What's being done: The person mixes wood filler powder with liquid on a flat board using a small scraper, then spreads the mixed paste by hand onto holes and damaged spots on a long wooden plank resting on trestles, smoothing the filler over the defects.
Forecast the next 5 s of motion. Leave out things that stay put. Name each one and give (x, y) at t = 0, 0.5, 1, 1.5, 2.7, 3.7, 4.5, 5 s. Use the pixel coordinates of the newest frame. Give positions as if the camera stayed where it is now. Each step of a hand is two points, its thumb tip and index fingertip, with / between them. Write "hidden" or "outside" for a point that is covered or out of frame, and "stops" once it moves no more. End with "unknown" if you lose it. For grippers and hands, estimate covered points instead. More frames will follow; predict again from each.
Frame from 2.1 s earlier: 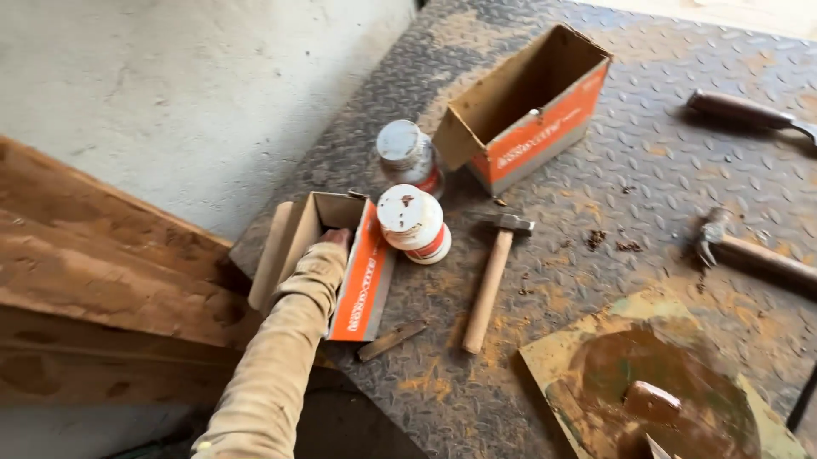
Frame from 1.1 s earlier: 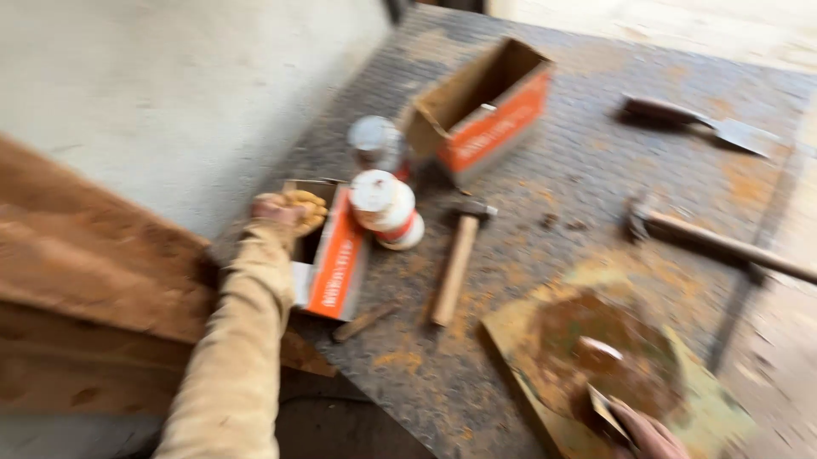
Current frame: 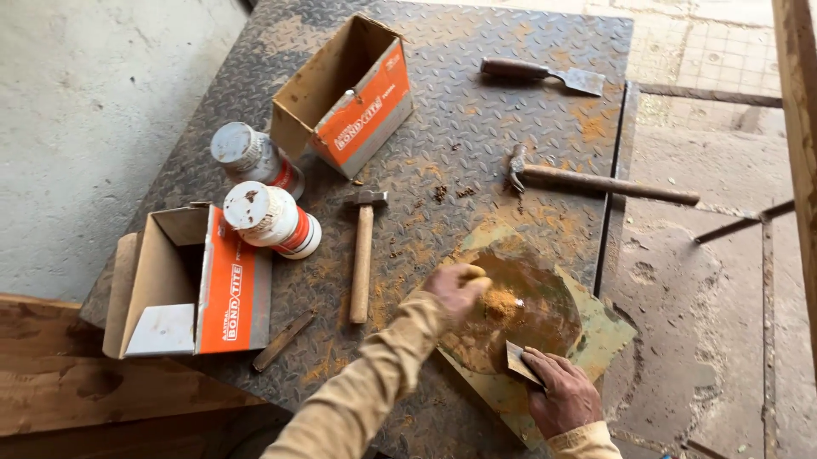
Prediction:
small flat metal scraper: (522, 363) (497, 303) (484, 293) (484, 293) (474, 311) (476, 307) (486, 311) (487, 298)
left hand: (484, 287)/(485, 283) (386, 297)/(390, 298) (383, 319)/(386, 317) (387, 319)/(387, 315) (385, 322)/(385, 315) (390, 320)/(391, 314) (396, 321)/(398, 317) (397, 327)/(398, 320)
right hand: (532, 382)/(526, 352) (511, 313)/(495, 297) (491, 297)/(489, 299) (490, 299)/(490, 305) (484, 312)/(472, 308) (490, 313)/(475, 302) (499, 308)/(489, 310) (493, 307)/(482, 302)

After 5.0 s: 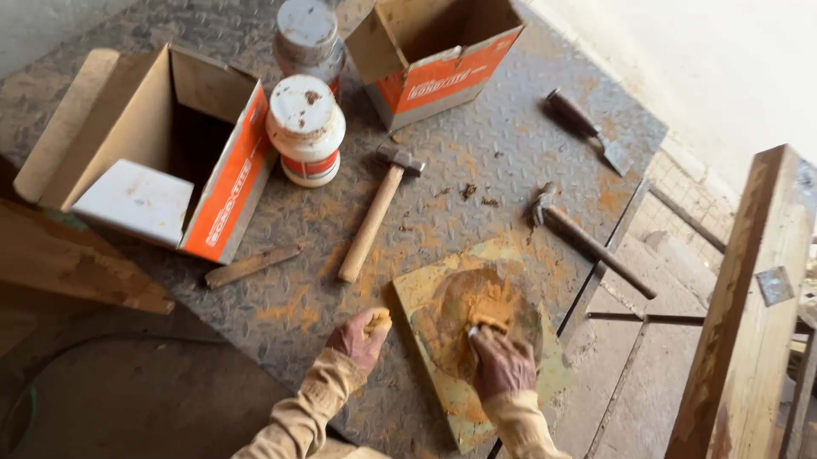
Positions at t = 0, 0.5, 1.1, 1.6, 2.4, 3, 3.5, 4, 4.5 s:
small flat metal scraper: (479, 334) (502, 294) (490, 325) (501, 303) (498, 308) (529, 351) (524, 370) (514, 344) (516, 323)
left hand: (385, 324)/(383, 316) (412, 344)/(390, 306) (419, 345)/(393, 304) (420, 349)/(397, 306) (419, 349)/(395, 304) (419, 354)/(397, 307) (420, 354)/(399, 306) (424, 354)/(403, 305) (430, 357)/(406, 306)
right hand: (482, 345)/(472, 334) (510, 287)/(501, 281) (499, 324)/(487, 320) (498, 303)/(487, 297) (505, 307)/(497, 300) (529, 348)/(530, 333) (525, 361)/(529, 369) (512, 335)/(517, 333) (512, 324)/(512, 316)

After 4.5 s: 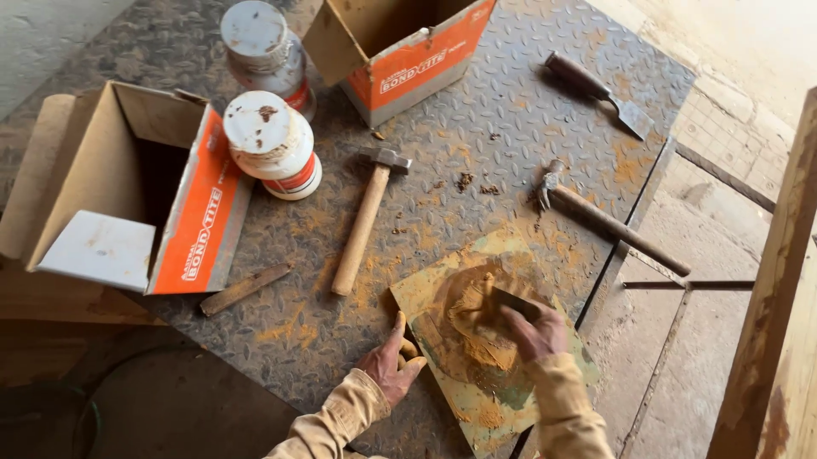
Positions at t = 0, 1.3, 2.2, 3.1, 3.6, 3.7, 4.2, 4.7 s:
small flat metal scraper: (512, 310) (491, 313) (470, 294) (483, 308) (482, 310) (481, 314) (473, 300) (505, 299)
right hand: (507, 312)/(507, 303) (508, 313)/(483, 302) (482, 283)/(466, 279) (499, 323)/(481, 307) (498, 311)/(483, 296) (498, 326)/(483, 312) (494, 325)/(478, 299) (507, 297)/(497, 291)

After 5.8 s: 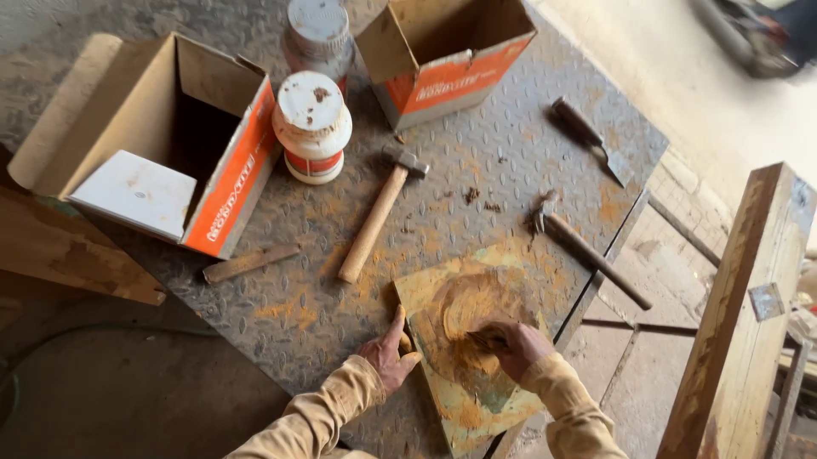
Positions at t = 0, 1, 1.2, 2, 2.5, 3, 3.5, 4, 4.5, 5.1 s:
small flat metal scraper: (489, 340) (488, 364) (486, 345) (488, 332) (486, 337) (477, 356) (481, 345) (475, 355) (517, 312) (493, 330)
right hand: (491, 338)/(477, 335) (483, 373)/(473, 362) (492, 341)/(482, 339) (499, 336)/(495, 336) (488, 344)/(476, 337) (480, 372)/(477, 350) (487, 365)/(474, 350) (478, 367)/(474, 346) (527, 311)/(517, 306) (505, 331)/(492, 322)

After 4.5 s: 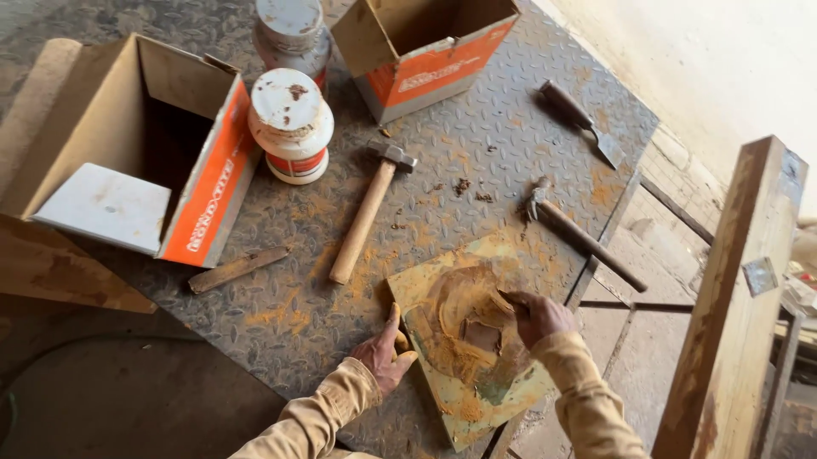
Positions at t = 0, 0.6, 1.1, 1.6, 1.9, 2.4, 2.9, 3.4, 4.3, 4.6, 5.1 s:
small flat metal scraper: (513, 303) (489, 324) (485, 335) (483, 339) (509, 326) (530, 364) (513, 378) (503, 369) (531, 370) (517, 357) (493, 302)
left hand: (414, 355)/(388, 302) (420, 361)/(392, 302) (423, 357)/(396, 301) (423, 352)/(395, 298) (421, 351)/(396, 300) (407, 354)/(383, 300) (410, 332)/(369, 280) (411, 339)/(381, 284) (411, 349)/(378, 292) (411, 345)/(380, 288) (412, 344)/(383, 285)
right hand: (522, 302)/(512, 298) (502, 323)/(488, 315) (489, 326)/(478, 327) (493, 337)/(481, 343) (508, 336)/(493, 332) (530, 353)/(532, 352) (515, 369)/(523, 382) (510, 362)/(520, 383) (533, 357)/(536, 366) (521, 351)/(528, 377) (496, 298)/(505, 301)

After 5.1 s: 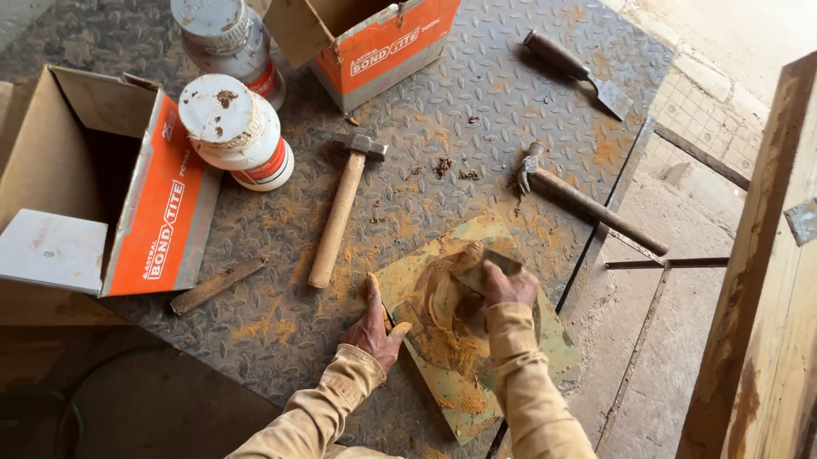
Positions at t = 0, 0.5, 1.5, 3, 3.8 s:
small flat metal scraper: (489, 270) (546, 364) (537, 334) (501, 372) (526, 401)
right hand: (490, 266)/(502, 267) (543, 356)/(543, 358) (539, 321)/(538, 327) (503, 363)/(503, 365) (526, 394)/(527, 394)

